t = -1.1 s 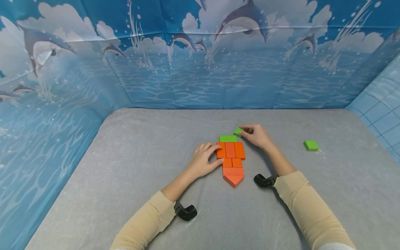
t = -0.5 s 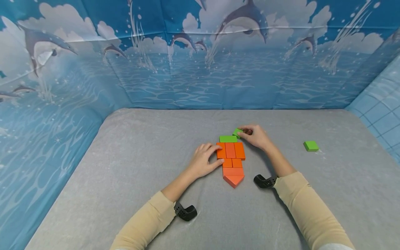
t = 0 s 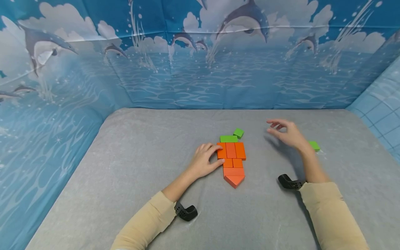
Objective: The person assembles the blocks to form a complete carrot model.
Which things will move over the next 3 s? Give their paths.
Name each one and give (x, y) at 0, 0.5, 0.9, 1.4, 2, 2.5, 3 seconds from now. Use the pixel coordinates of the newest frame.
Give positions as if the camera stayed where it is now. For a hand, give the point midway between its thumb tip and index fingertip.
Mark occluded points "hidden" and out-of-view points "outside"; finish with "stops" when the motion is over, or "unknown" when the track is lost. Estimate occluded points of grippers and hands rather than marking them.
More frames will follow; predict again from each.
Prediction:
small green square block: (314, 146) (311, 145) (312, 145) (292, 135) (235, 125) (219, 130) (218, 132)
right hand: (274, 126) (314, 143) (318, 144) (298, 134) (241, 125) (225, 129) (225, 129)

